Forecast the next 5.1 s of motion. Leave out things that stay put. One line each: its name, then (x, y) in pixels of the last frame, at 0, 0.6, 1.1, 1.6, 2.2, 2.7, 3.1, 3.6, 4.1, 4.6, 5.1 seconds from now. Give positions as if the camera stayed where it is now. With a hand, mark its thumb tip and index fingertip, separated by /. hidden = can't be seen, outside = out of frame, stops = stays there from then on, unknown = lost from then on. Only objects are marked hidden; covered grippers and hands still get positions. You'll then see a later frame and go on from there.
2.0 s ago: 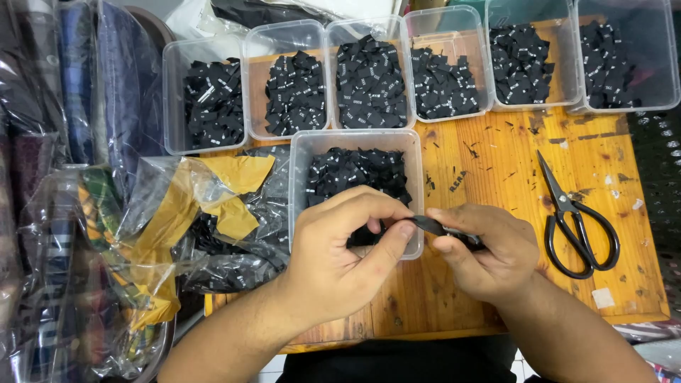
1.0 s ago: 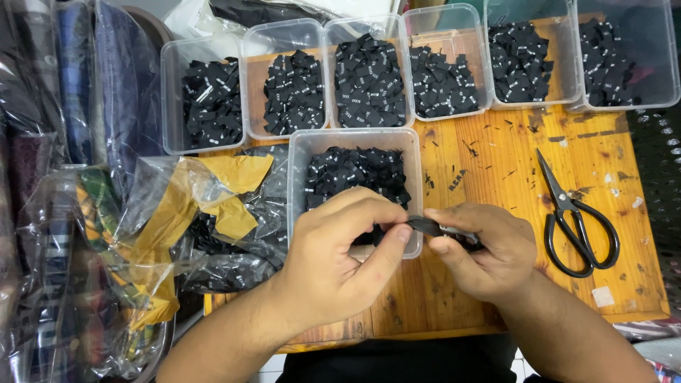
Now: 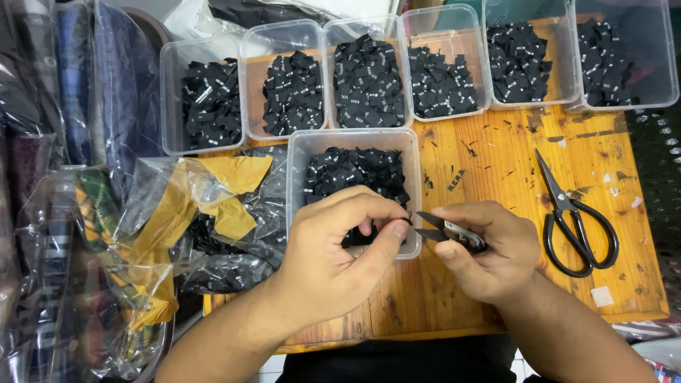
black thread snips: (451, 231) (447, 232) (444, 229) (444, 230) (439, 235) (438, 235) (448, 232) (450, 220) (447, 209) (463, 215) (507, 178)
small black fabric label: (408, 221) (406, 220) (405, 219) (405, 222) (408, 222) (411, 223) (413, 223) (407, 219) (409, 211) (425, 226) (414, 210)
left hand: (401, 222)/(404, 224) (400, 221)/(405, 222) (400, 224)/(404, 226) (402, 225)/(403, 225) (407, 228)/(407, 230) (409, 229)/(414, 231) (407, 226)/(410, 230) (398, 219)/(401, 226) (406, 219)/(419, 198) (424, 233)/(431, 204) (410, 220)/(412, 198)
right hand: (441, 244)/(443, 210) (436, 244)/(440, 214) (432, 242)/(438, 214) (431, 244)/(436, 214) (429, 248)/(432, 216) (427, 247)/(429, 217) (438, 245)/(441, 216) (448, 230)/(443, 208) (447, 221)/(433, 197) (438, 223)/(434, 221) (477, 176)/(481, 158)

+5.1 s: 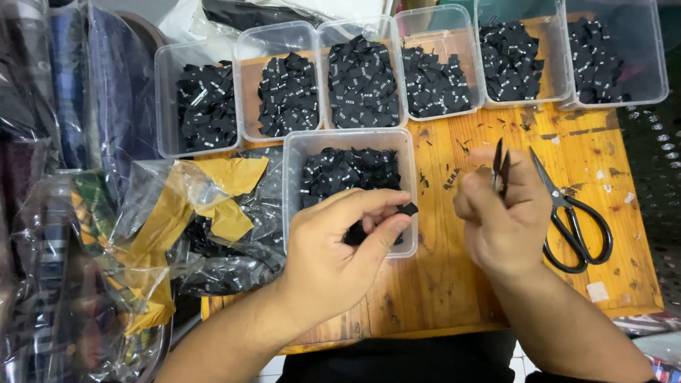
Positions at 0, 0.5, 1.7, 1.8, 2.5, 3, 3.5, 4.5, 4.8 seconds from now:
black thread snips: (499, 177) (467, 230) (454, 228) (454, 228) (454, 233) (451, 234) (435, 229) stops
small black fabric label: (408, 210) (423, 227) (420, 221) (420, 221) (418, 220) (418, 221) hidden hidden hidden
left hand: (403, 219)/(405, 198) (408, 233)/(415, 223) (406, 223)/(419, 214) (408, 226)/(420, 218) (411, 223)/(418, 211) (411, 220)/(416, 217) (404, 219)/(412, 214) (407, 225)/(416, 215) (411, 225)/(416, 215)
right hand: (470, 175)/(474, 157) (443, 228)/(435, 224) (424, 229)/(428, 222) (425, 227)/(427, 223) (424, 230)/(430, 228) (423, 232)/(426, 221) (420, 233)/(411, 223) (417, 233)/(406, 223) (417, 237)/(412, 221)

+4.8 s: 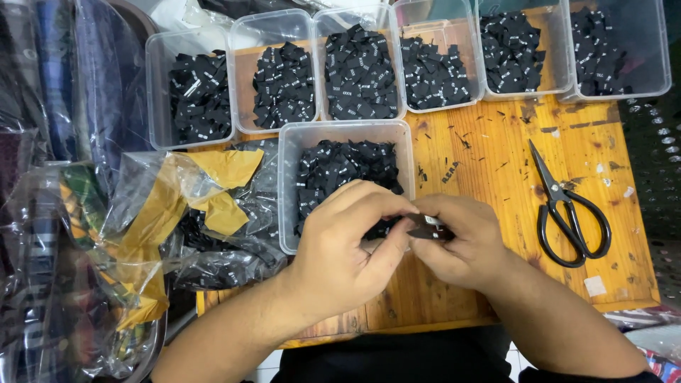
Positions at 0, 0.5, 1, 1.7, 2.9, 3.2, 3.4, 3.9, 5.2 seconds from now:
black thread snips: (431, 227) (432, 195) (429, 216) (428, 218) (431, 220) (431, 219) (431, 219) (432, 220) (428, 226)
left hand: (406, 220)/(412, 210) (388, 205)/(390, 197) (390, 207)/(393, 209) (395, 212)/(394, 210) (395, 212)/(395, 212) (397, 213)/(395, 211) (396, 212)/(395, 210) (394, 211)/(394, 211) (407, 225)/(413, 221)
right hand: (413, 232)/(408, 216) (445, 212)/(417, 196) (428, 228)/(405, 204) (424, 233)/(405, 211) (425, 231)/(407, 211) (425, 232)/(407, 212) (424, 232)/(407, 212) (424, 229)/(409, 214) (419, 236)/(406, 217)

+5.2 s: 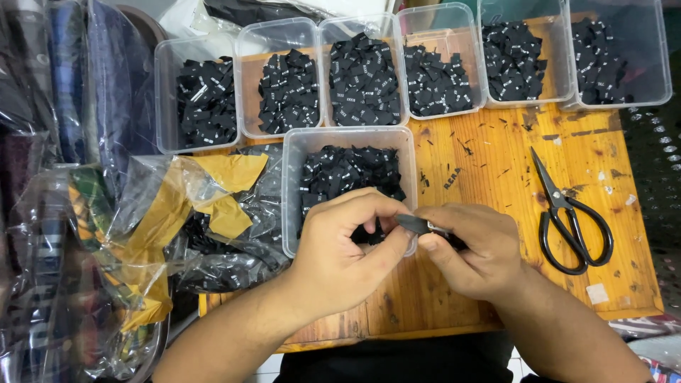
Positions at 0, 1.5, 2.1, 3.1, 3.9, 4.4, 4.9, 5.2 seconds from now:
black thread snips: (431, 230) (442, 228) (453, 226) (462, 222) (463, 218) (468, 217) (556, 151) (530, 138)
small black fabric label: hidden hidden (417, 221) (418, 221) (422, 220) (424, 217) (511, 133) (486, 130)
left hand: (410, 228)/(416, 225) (407, 226)/(415, 219) (410, 227)/(420, 212) (415, 233)/(423, 209) (425, 244)/(428, 206) (433, 249)/(425, 244) (466, 294)/(456, 295) (470, 343)/(456, 336)
right hand: (423, 240)/(409, 221) (427, 249)/(418, 215) (426, 228)/(425, 219) (435, 218)/(436, 216) (438, 213)/(441, 212) (444, 212)/(444, 209) (536, 136)/(535, 139) (508, 130)/(501, 141)

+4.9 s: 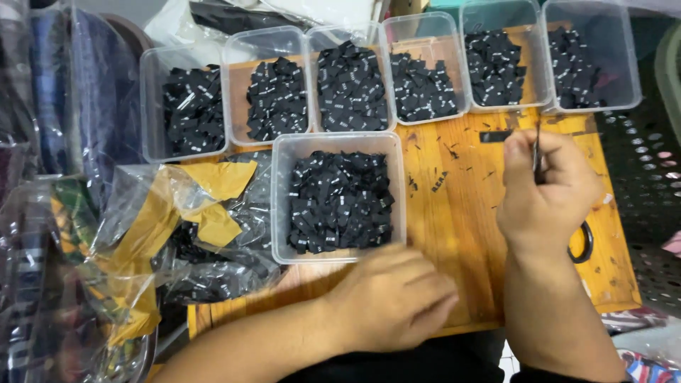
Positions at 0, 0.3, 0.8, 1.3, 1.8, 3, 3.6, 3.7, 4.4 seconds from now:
black thread snips: (537, 152) (512, 140) (604, 99) (617, 86) (441, 160) (347, 164) (379, 193) (381, 200) (394, 197)
small black fabric label: (495, 136) (471, 133) (565, 100) hidden hidden hidden hidden hidden hidden
small black fabric label: hidden hidden hidden hidden hidden hidden (334, 192) (336, 207) (326, 193)
left hand: (457, 293)/(447, 294) (462, 341)/(448, 336) (444, 337)/(438, 325) (441, 339)/(439, 323) (372, 268)/(380, 264) (252, 159)/(261, 161) (329, 203)/(322, 175) (319, 204)/(327, 180) (328, 200)/(323, 184)
right hand: (518, 138)/(517, 141) (492, 132)/(485, 144) (582, 90)/(578, 99) (591, 80)/(597, 78) (420, 154)/(404, 143) (339, 170)/(334, 166) (348, 196)/(341, 185) (346, 204)/(339, 194) (403, 202)/(367, 176)

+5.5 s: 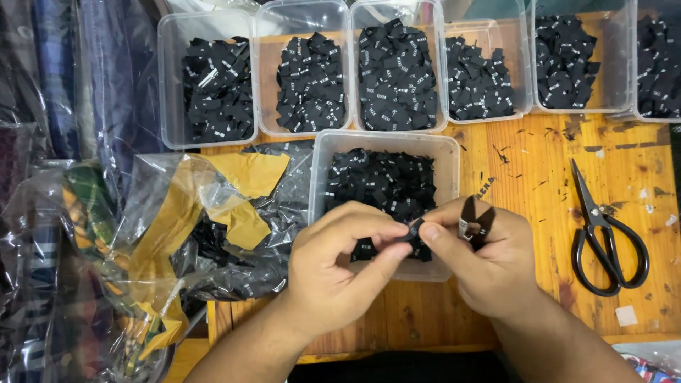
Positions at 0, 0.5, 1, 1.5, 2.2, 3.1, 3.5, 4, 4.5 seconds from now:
black thread snips: (473, 226) (459, 236) (436, 249) (452, 233) (458, 229) (434, 233) (418, 242) stops
small black fabric label: (414, 229) (395, 235) (383, 235) (396, 230) (398, 233) (375, 218) (375, 230) stops
left hand: (407, 246)/(403, 230) (381, 232)/(385, 224) (379, 236)/(367, 217) (387, 232)/(372, 189) (395, 242)/(382, 201) (371, 228)/(369, 205) (366, 231)/(371, 227) stops
right hand: (427, 228)/(421, 228) (413, 239)/(410, 239) (393, 256)/(394, 251) (407, 237)/(405, 229) (413, 235)/(412, 234) (448, 238)/(400, 223) (413, 257)/(396, 242) (405, 258)/(394, 240) (405, 255)/(395, 239)

